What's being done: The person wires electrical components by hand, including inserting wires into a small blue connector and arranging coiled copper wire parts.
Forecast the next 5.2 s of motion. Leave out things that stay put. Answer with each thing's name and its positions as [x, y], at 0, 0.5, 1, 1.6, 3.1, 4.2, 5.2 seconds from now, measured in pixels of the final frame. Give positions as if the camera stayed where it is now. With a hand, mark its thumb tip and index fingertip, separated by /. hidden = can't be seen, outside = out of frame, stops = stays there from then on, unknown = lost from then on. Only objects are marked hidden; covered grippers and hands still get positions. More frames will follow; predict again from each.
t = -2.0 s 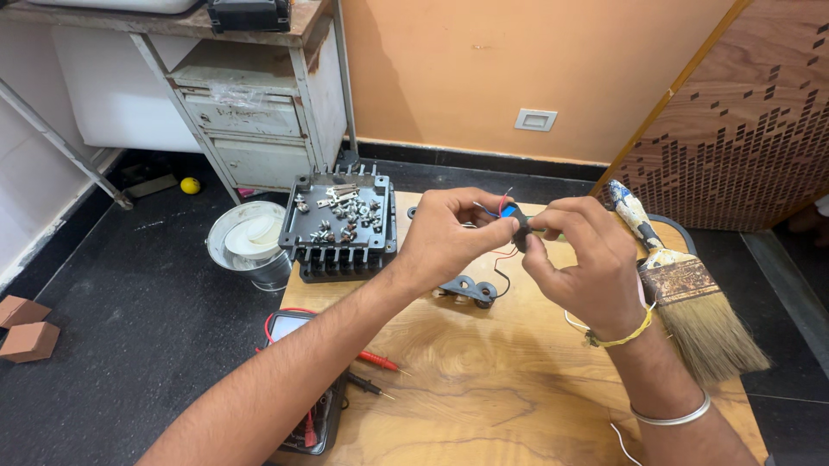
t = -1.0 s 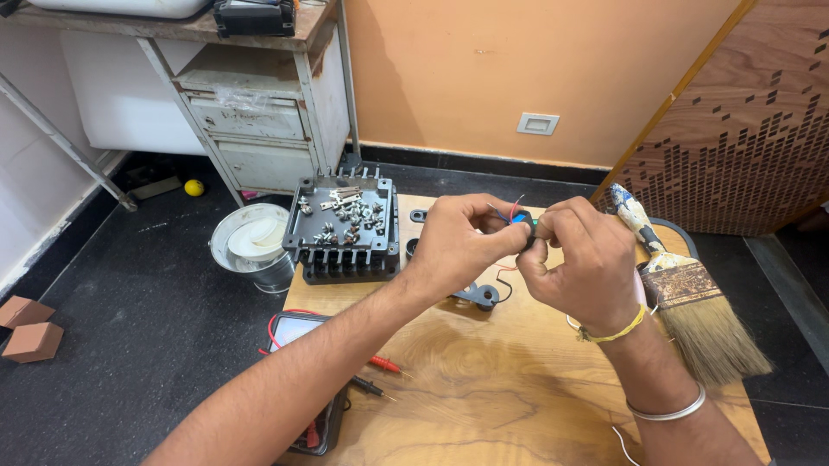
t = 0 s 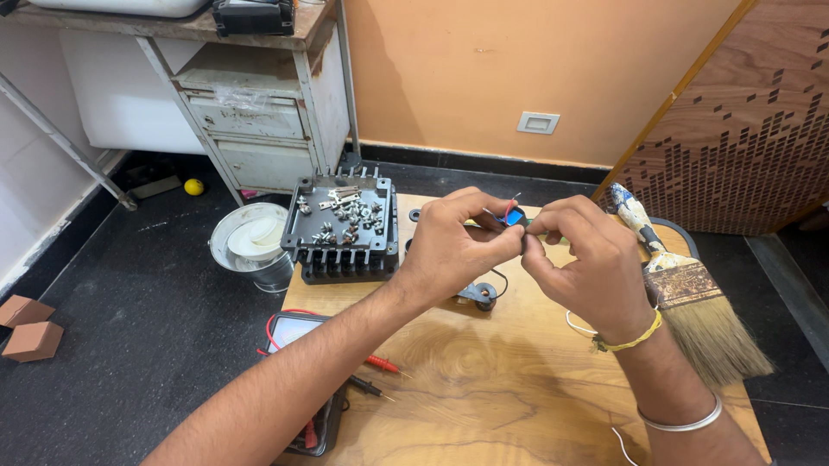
small blue and black connector with red wires: [516, 220] [525, 222] [521, 221] [521, 215] [512, 222] [514, 238] [518, 242]
left hand: [517, 232]/[515, 211] [529, 235]/[525, 211] [514, 218]/[512, 203] [513, 218]/[512, 201] [504, 202]/[496, 203] [505, 206]/[489, 226] [520, 233]/[511, 231]
right hand: [527, 235]/[538, 230] [537, 228]/[547, 231] [545, 240]/[558, 223] [530, 232]/[543, 231] [548, 215]/[545, 223] [522, 217]/[507, 223] [522, 247]/[508, 216]

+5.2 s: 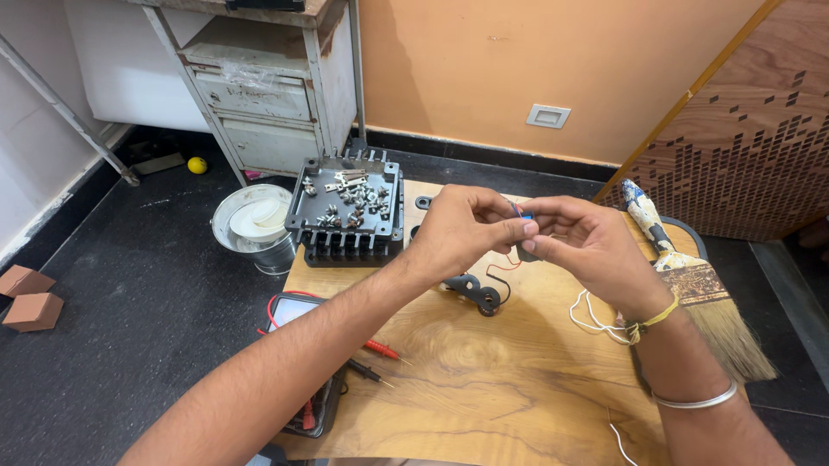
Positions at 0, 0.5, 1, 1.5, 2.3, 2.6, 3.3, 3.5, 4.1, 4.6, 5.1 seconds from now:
small blue and black connector with red wires: [527, 236] [548, 238] [547, 259] [552, 264] [552, 264] [552, 264] [552, 264] [552, 264] hidden hidden hidden
wired copper coils with black plate: [473, 290] [473, 290] [473, 290] [473, 290] [473, 290] [466, 297] [459, 297] [485, 304] [507, 312] [506, 319] [507, 321]
black three-cup plastic holder: [438, 243] [438, 243] [438, 243] [438, 243] [438, 243] [438, 243] [438, 243] [438, 243] [458, 246] [451, 263] [439, 259]
left hand: [529, 226]/[520, 225] [432, 203]/[430, 196] [408, 248]/[398, 242] [426, 273]/[417, 256] [507, 355]/[490, 350] [459, 297]/[427, 241] [429, 280]/[419, 236] [437, 278]/[413, 223] [443, 256]/[439, 226] [449, 274]/[433, 248] [464, 274]/[458, 262]
right hand: [530, 241]/[517, 209] [549, 244]/[550, 219] [545, 258]/[542, 237] [559, 243]/[567, 226] [492, 273]/[479, 247] [493, 275]/[486, 261] [446, 289]/[452, 270] [462, 274]/[471, 254] [486, 260]/[478, 250] [497, 255]/[485, 244] [494, 260]/[486, 249]

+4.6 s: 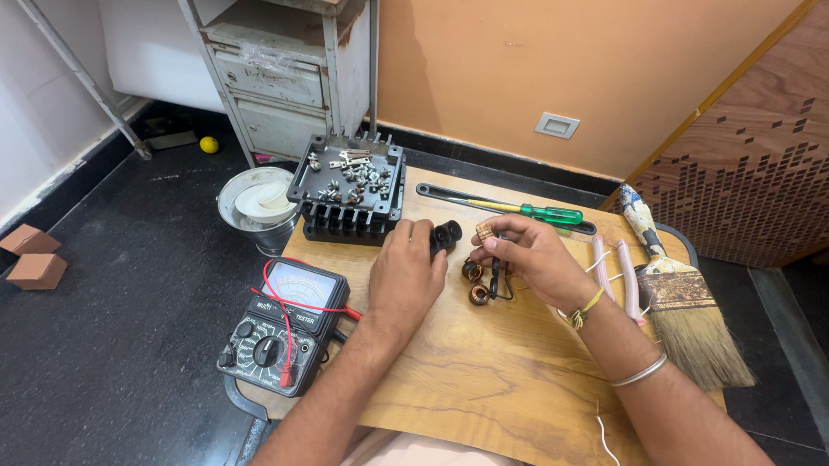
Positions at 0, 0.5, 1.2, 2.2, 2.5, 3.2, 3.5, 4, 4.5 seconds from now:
wired copper coils with black plate: [484, 268] [485, 268] [492, 278] [496, 293] [493, 293] stops
left hand: [442, 256]/[429, 229] [457, 257]/[452, 245] [466, 266]/[465, 267] [472, 273]/[467, 270] [470, 273]/[467, 270] [467, 286]/[469, 273] [469, 289]/[468, 276] [475, 282]/[469, 276] [469, 287]/[462, 282]
right hand: [490, 240]/[480, 230] [486, 245]/[480, 236] [501, 263]/[495, 243] [488, 276]/[486, 270] [490, 272]/[488, 269] [491, 272]/[488, 273] [490, 272]/[488, 274] [496, 271]/[494, 274] [494, 276]/[496, 271]

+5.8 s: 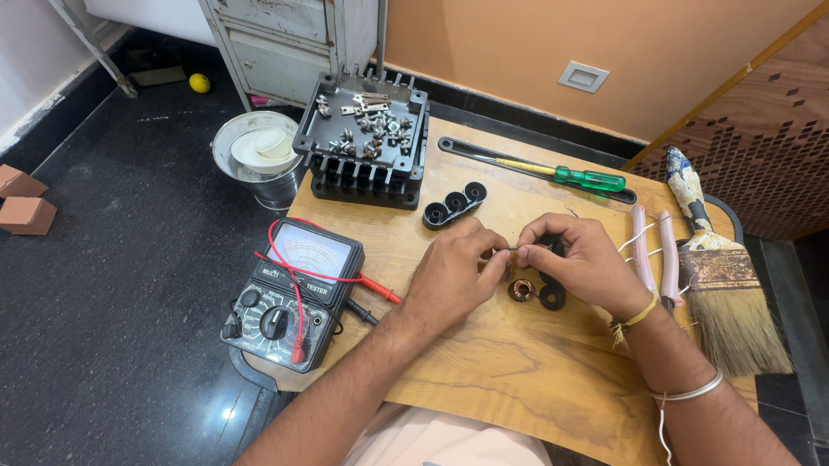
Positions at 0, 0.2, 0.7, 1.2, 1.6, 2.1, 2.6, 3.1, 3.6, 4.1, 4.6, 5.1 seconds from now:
left hand: [507, 256]/[500, 253] [505, 255]/[499, 252] [507, 254]/[500, 253] [508, 256]/[502, 250] [509, 253]/[501, 250] [505, 253]/[503, 249] [506, 252]/[503, 248] [504, 250]/[500, 248] [508, 252]/[502, 247] [507, 252]/[502, 246] [503, 250]/[496, 247] [526, 277]/[525, 231]
right hand: [522, 251]/[522, 251] [527, 251]/[523, 247] [528, 248]/[545, 232] [527, 249]/[550, 234] [520, 253]/[540, 237] [522, 253]/[547, 236] [525, 251]/[547, 233] [522, 252]/[546, 234] [518, 253]/[543, 235] [523, 251]/[545, 233] [529, 268]/[547, 227] [533, 254]/[552, 214]

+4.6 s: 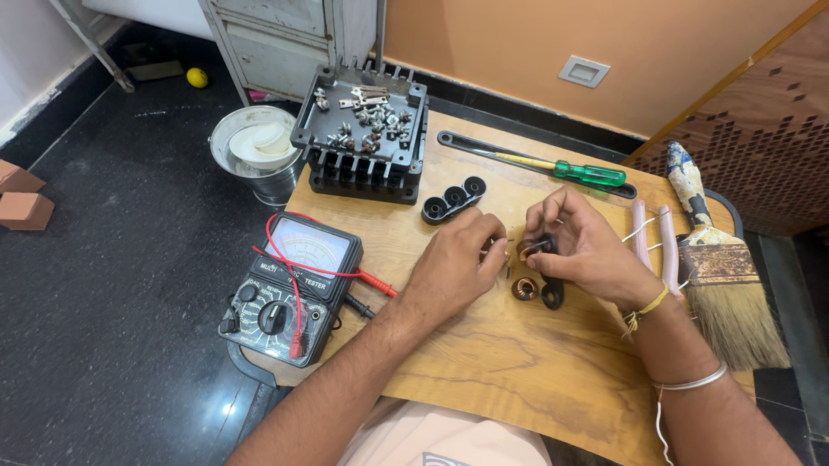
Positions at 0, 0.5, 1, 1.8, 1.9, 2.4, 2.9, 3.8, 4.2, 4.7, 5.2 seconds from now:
wired copper coils with black plate: [535, 269] [539, 265] [530, 262] [504, 280] [501, 280] [494, 274] [496, 275] stops
black three-cup plastic holder: [453, 201] [453, 201] [453, 201] [453, 201] [453, 201] [453, 201] [453, 201] [453, 201] [479, 239] stops
left hand: [504, 246]/[496, 243] [527, 272]/[526, 226] [506, 251]/[492, 229] [466, 291]/[463, 262] [465, 289]/[461, 258] [460, 279]/[453, 260] [456, 289]/[449, 271] [455, 289]/[446, 269] [460, 287]/[452, 264] [463, 288]/[453, 262] [461, 285]/[452, 256]
right hand: [529, 264]/[547, 223] [533, 250]/[553, 210] [531, 270]/[529, 230] [500, 298]/[509, 246] [497, 315]/[498, 251] [503, 288]/[505, 274] [509, 293]/[500, 236] [497, 213]/[472, 176] [506, 261]/[496, 226] [550, 301]/[553, 272] [536, 320]/[534, 304]

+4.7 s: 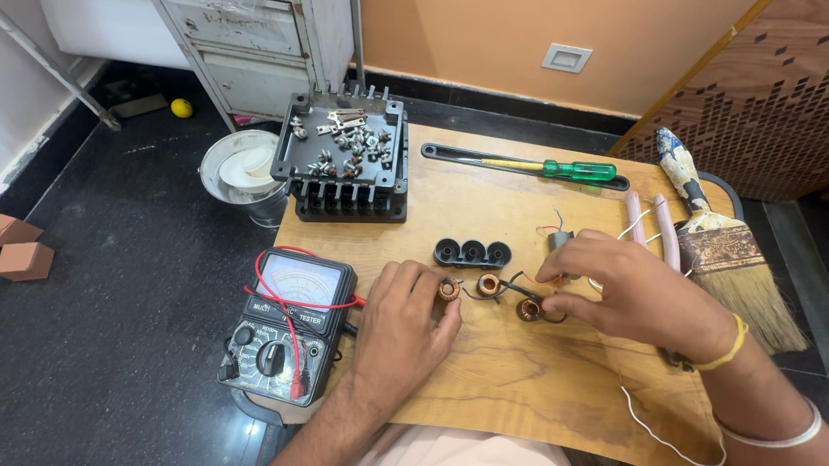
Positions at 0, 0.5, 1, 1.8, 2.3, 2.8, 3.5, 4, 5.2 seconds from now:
wired copper coils with black plate: [499, 291] [493, 289] [486, 286] [486, 276] [486, 266] [482, 269] [482, 265] [479, 265] [483, 270]
left hand: [455, 305]/[442, 278] [452, 301]/[441, 273] [456, 286]/[448, 259] [452, 282]/[443, 249] [455, 257]/[441, 226] [447, 262]/[443, 231] [446, 258]/[441, 227] [450, 257]/[431, 236] [472, 264]/[448, 228]
right hand: [545, 309]/[545, 279] [533, 329]/[529, 313] [496, 317]/[497, 274] [488, 291]/[494, 256] [486, 258]/[491, 231] [489, 268]/[481, 242] [496, 266]/[478, 240] [497, 269]/[473, 243] [501, 267]/[483, 250]

